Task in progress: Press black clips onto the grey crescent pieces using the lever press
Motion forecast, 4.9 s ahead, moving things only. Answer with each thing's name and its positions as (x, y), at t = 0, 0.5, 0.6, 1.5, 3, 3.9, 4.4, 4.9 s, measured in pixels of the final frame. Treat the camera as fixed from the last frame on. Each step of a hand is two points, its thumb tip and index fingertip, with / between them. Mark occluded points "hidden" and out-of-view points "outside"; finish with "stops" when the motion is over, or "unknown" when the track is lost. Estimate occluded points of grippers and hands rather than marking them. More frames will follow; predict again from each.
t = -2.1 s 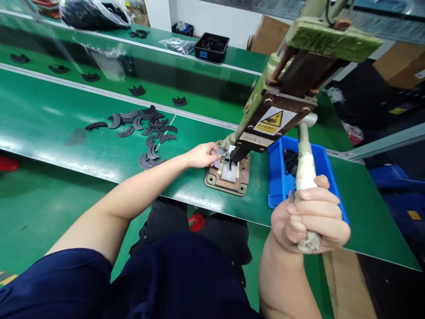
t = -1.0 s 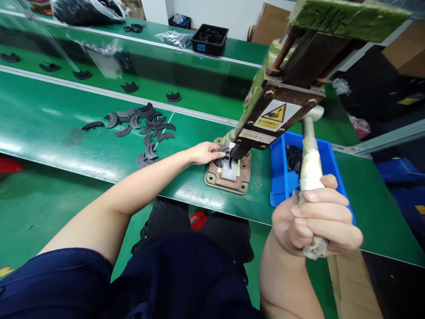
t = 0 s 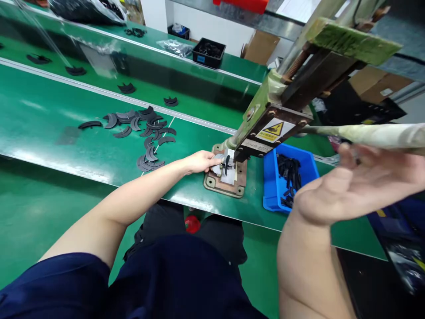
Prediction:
tape-wrapped press lever: (372, 135) (381, 132) (381, 132) (381, 132) (381, 132) (381, 132) (381, 132) (334, 158)
grey crescent piece: (218, 162) (222, 173) (222, 175) (223, 184) (196, 108) stops
black clip with crescent piece: (226, 165) (233, 184) (233, 185) (231, 189) hidden hidden hidden hidden
black clip: hidden hidden hidden hidden (291, 186) (226, 190) (226, 186) (229, 165)
left hand: (227, 161)/(213, 166) (231, 178)/(216, 184) (232, 180)/(216, 186) (232, 185)/(221, 185) (207, 143)/(202, 142) (228, 195)/(235, 191) (223, 186)/(227, 185) (228, 165)/(229, 167)
right hand: (347, 167)/(407, 148) (224, 183)/(227, 182) (224, 185)/(225, 184) (229, 195)/(227, 188) (284, 185)/(287, 182) (238, 189)/(235, 191) (237, 187)/(235, 191) unknown

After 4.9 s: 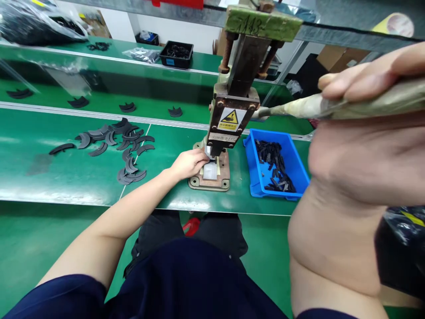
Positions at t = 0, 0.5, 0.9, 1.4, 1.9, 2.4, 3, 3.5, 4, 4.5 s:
tape-wrapped press lever: (298, 135) (270, 160) (270, 155) (271, 154) (272, 155) (270, 157) (265, 158) (266, 159) (269, 155) (270, 158)
grey crescent piece: hidden hidden hidden (117, 178) (119, 191) (128, 188) (205, 156) (206, 160) stops
grey crescent piece: hidden hidden hidden hidden hidden hidden hidden hidden (140, 175) (159, 204)
left hand: (207, 161)/(210, 162) (208, 160)/(209, 161) (167, 167)/(168, 161) (132, 183)/(124, 170) (128, 193)/(125, 174) (134, 193)/(136, 186) (212, 157)/(202, 159) (213, 160)/(208, 159) (151, 161)/(151, 159) (154, 210)/(162, 199)

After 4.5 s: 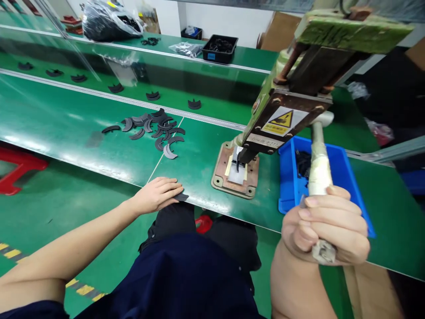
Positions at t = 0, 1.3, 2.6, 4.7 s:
tape-wrapped press lever: (320, 175) (320, 175) (319, 175) outside
black clip: (238, 164) (238, 164) (238, 164) (241, 185)
grey crescent piece: (237, 165) (237, 165) (237, 165) (236, 185)
grey crescent piece: (181, 197) (231, 155) (228, 157) (226, 173)
left hand: (175, 201)/(184, 192) (235, 158)/(225, 159) (235, 157)/(223, 160) (233, 180)/(221, 184)
right hand: (301, 228)/(308, 230) (306, 228)/(308, 231) (302, 228)/(310, 231) (228, 183)/(231, 182)

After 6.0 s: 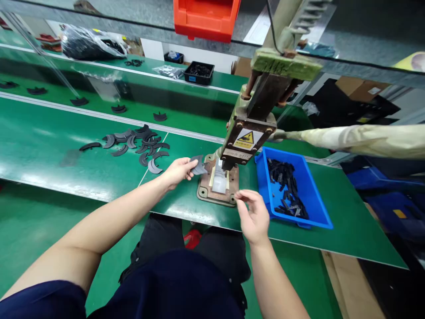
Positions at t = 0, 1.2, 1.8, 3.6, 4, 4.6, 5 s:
tape-wrapped press lever: (355, 138) (355, 138) (355, 138) (355, 138) (355, 138) (312, 167) (292, 181)
black clip: (199, 163) (197, 116) hidden (184, 125) stops
grey crescent piece: (197, 165) (197, 119) (199, 122) (183, 128) stops
black clip: hidden (277, 193) (305, 208) (231, 212) (220, 213) (219, 172) (222, 173)
left hand: (202, 162)/(193, 169) (199, 132)/(198, 125) (204, 128)/(201, 122) (202, 189)/(193, 199) (211, 217)/(210, 209) (214, 172)/(217, 172) (216, 173)/(219, 174)
right hand: (239, 201)/(240, 193) (272, 196)/(270, 193) (304, 208)/(310, 204) (233, 220)/(241, 208) (225, 221)/(231, 209) unknown

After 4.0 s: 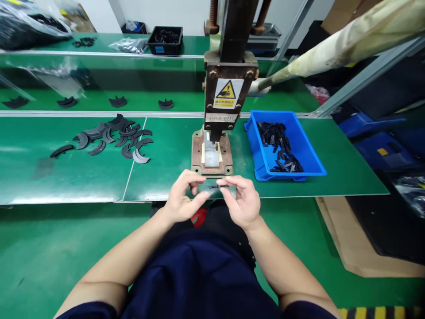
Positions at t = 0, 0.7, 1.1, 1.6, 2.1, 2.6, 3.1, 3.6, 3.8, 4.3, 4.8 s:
tape-wrapped press lever: (342, 46) (303, 99) (284, 125) (265, 130) (265, 132) (270, 133) (271, 135) (272, 133) (272, 134) (270, 132) (268, 133)
black clip: (218, 186) (210, 147) stops
grey crescent piece: (140, 158) (140, 158) (140, 158) (151, 156) (162, 155) (206, 143) (205, 145) (205, 146) (206, 149) stops
left hand: (207, 191)/(205, 183) (204, 148)/(207, 147) (206, 148)/(211, 149) (160, 155)/(154, 147) (164, 152)/(160, 145) (211, 141)/(203, 144) (215, 148)/(210, 144) (216, 145)/(209, 146) (213, 146)/(208, 150) (216, 145)/(209, 149) (185, 138)/(187, 141)

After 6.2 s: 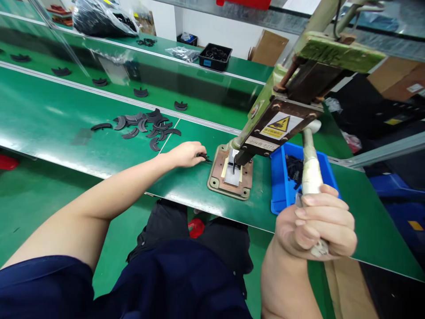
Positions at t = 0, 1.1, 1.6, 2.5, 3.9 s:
tape-wrapped press lever: (311, 175) (314, 177) (313, 175) (418, 124) (420, 119)
black clip: (234, 165) (234, 165) (234, 165) (231, 165) (230, 200)
grey crescent piece: (234, 167) (234, 167) (234, 167) (230, 165) (224, 203)
grey crescent piece: (204, 158) (230, 159) (229, 157) (219, 163) (231, 203)
left hand: (204, 158)/(204, 156) (232, 161)/(224, 161) (231, 163)/(224, 162) (228, 161)/(217, 163) (232, 190)/(216, 196)
right hand: (305, 227)/(305, 229) (311, 229)/(303, 230) (315, 229)/(304, 226) (387, 178)/outside (228, 206)/(229, 200)

